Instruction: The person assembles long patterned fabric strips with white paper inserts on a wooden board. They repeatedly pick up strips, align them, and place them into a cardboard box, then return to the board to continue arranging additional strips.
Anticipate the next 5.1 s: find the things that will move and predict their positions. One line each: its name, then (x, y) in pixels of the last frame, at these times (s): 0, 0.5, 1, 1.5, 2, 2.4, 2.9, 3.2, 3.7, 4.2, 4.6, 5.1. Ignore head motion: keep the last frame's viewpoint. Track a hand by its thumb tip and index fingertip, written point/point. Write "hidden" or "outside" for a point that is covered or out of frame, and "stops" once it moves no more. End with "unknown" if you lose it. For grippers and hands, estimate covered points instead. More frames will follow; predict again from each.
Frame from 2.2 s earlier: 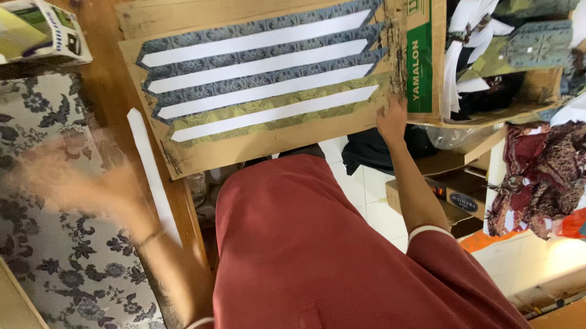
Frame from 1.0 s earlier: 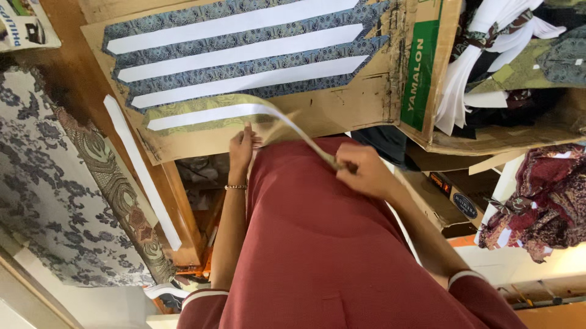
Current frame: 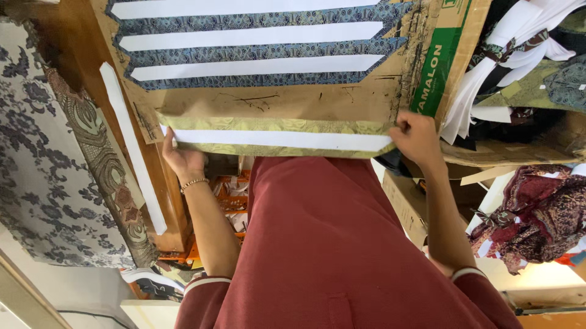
olive-green patterned fabric strip with white insert: (277, 139) (266, 105) (266, 102) (264, 103) (264, 103) (266, 101) (265, 100) (265, 99) (250, 88) (241, 62) (242, 60) (242, 56)
left hand: (169, 129)/(172, 122) (167, 120)/(172, 115) (162, 122)/(164, 118) (155, 111)/(155, 108) (156, 114)/(159, 111) (163, 111)/(161, 111) (157, 112)/(160, 112) (156, 110)/(159, 109) (134, 101)/(136, 97) (126, 79)/(129, 79) (127, 77)/(129, 76) (126, 75)/(127, 72)
right hand: (394, 129)/(404, 131) (385, 96)/(390, 88) (389, 92)/(393, 84) (390, 88)/(394, 85) (384, 90)/(389, 77) (387, 89)/(389, 79) (392, 85)/(395, 78) (394, 85)/(396, 78) (400, 72)/(402, 68) (390, 41)/(391, 37) (384, 43)/(385, 36) (376, 43)/(385, 24)

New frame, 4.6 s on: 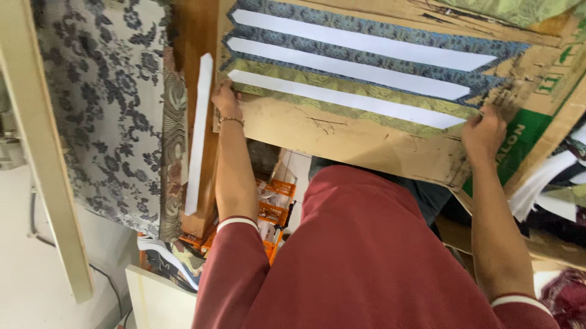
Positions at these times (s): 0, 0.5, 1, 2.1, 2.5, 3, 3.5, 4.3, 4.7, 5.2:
olive-green patterned fabric strip with white insert: (346, 99) (347, 96) (346, 98) (395, 118) (388, 125) (379, 125) (378, 122) (373, 126) stops
blue patterned fabric strip with white insert: hidden hidden hidden (403, 106) (395, 111) (381, 111) (378, 106) stops
left hand: (229, 80)/(231, 79) (229, 78)/(230, 75) (229, 79)/(230, 75) (277, 84)/(280, 79) (261, 98)/(267, 93) (258, 117)/(266, 111) (263, 123)/(265, 125) (261, 126)/(261, 126) (260, 125)/(261, 125) (255, 125)/(257, 125)
right hand: (477, 119)/(480, 113) (470, 117)/(485, 104) (470, 117)/(474, 115) (519, 178)/(527, 174) (525, 169)/(532, 166) (515, 148)/(519, 142) (513, 137)/(516, 127) (505, 133)/(513, 116) stops

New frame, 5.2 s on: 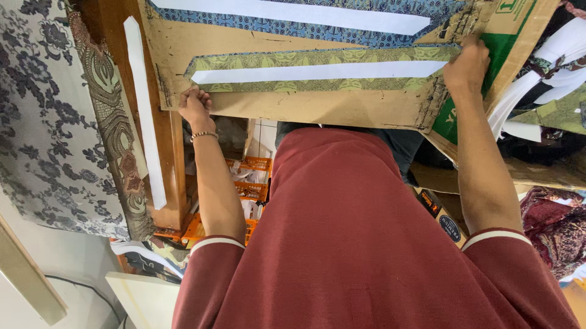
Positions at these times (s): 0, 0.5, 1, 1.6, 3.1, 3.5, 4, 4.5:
olive-green patterned fabric strip with white insert: (322, 71) (324, 69) (327, 66) (339, 69) (303, 7) (289, 4) outside outside
blue patterned fabric strip with white insert: (322, 50) (324, 49) (325, 45) (341, 46) hidden hidden hidden hidden
blue patterned fabric strip with white insert: (293, 13) (293, 13) (293, 13) (293, 13) (293, 13) (293, 13) outside outside
left hand: (195, 88)/(198, 88) (222, 81)/(211, 76) (253, 92)/(230, 75) (316, 98)/(321, 104) (149, 1)/outside (251, 48)/(248, 43) (323, 64)/(327, 78) outside
right hand: (455, 60)/(463, 44) (457, 58)/(463, 41) (456, 55)/(459, 42) (485, 81)/(478, 76) (446, 14)/(452, 10) (433, 15)/outside (415, 50)/(425, 46) (455, 50)/(463, 25)

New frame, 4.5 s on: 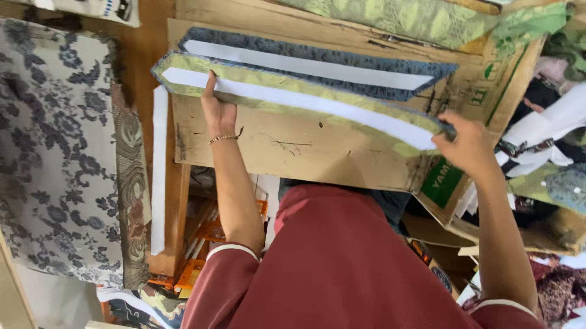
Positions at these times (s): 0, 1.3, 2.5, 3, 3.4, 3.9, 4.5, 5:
olive-green patterned fabric strip with white insert: (302, 99) (317, 60) (422, 179) (483, 199) (483, 192) (494, 178) (510, 178) (531, 189)
left hand: (210, 75)/(213, 71) (320, 126)/(313, 118) (366, 78)/(370, 67) (503, 119)/(502, 111) (539, 133)/(530, 118) (539, 141)/(520, 113) (535, 123)/(524, 121) (559, 100)/(552, 99)
right hand: (434, 138)/(439, 118) (415, 79)/(434, 62) (484, 265)/(487, 252) (482, 283)/(486, 276) (452, 254)/(453, 252) (454, 247)/(457, 240) (481, 247)/(478, 238) (522, 262)/(513, 251)

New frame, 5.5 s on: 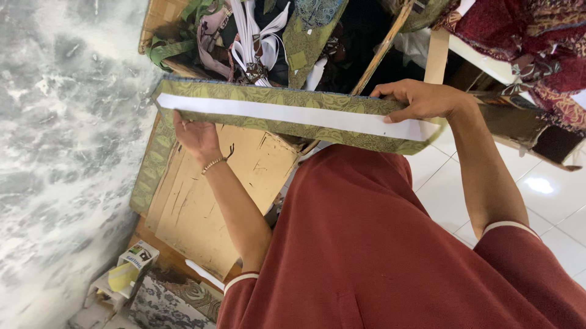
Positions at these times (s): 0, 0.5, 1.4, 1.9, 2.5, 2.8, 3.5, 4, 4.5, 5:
olive-green patterned fabric strip with white insert: (298, 115) (286, 119) (283, 110) (282, 80) (304, 67) (291, 43) outside outside (97, 51) (254, 136)
left hand: (175, 112)/(180, 101) (170, 133)/(173, 124) (162, 111)/(166, 98) (174, 55)/(183, 41) (218, 33)/(225, 23) outside outside outside outside (167, 120)/(170, 107)
right hand: (381, 123)/(368, 99) (381, 112)/(366, 98) (392, 114)/(375, 99) (388, 103)/(379, 86) (392, 101)/(393, 89) (389, 97)/(394, 92) (351, 107)/(355, 97) (275, 92)/(288, 72) (286, 153)/(287, 148) (345, 158)/(346, 149)

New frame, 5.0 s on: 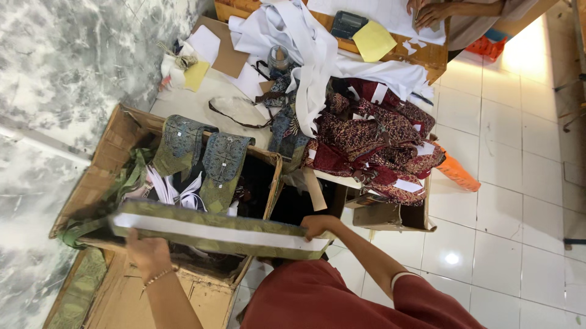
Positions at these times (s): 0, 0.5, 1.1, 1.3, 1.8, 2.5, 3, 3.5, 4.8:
olive-green patterned fabric strip with white insert: (223, 234) (230, 242) (227, 225) (223, 222) (201, 204) (201, 204) (201, 204) (201, 204) hidden
left hand: (130, 228)/(135, 215) (166, 232)/(172, 220) (187, 223)/(176, 224) (192, 224)/(177, 223) (181, 272)/(169, 271) outside outside outside outside
right hand: (308, 242)/(307, 233) (300, 246)/(300, 232) (282, 240)/(280, 222) (278, 235)/(278, 220) (292, 227)/(292, 217) (163, 305)/(161, 291) (70, 290)/(51, 276) (37, 312)/(22, 300) outside

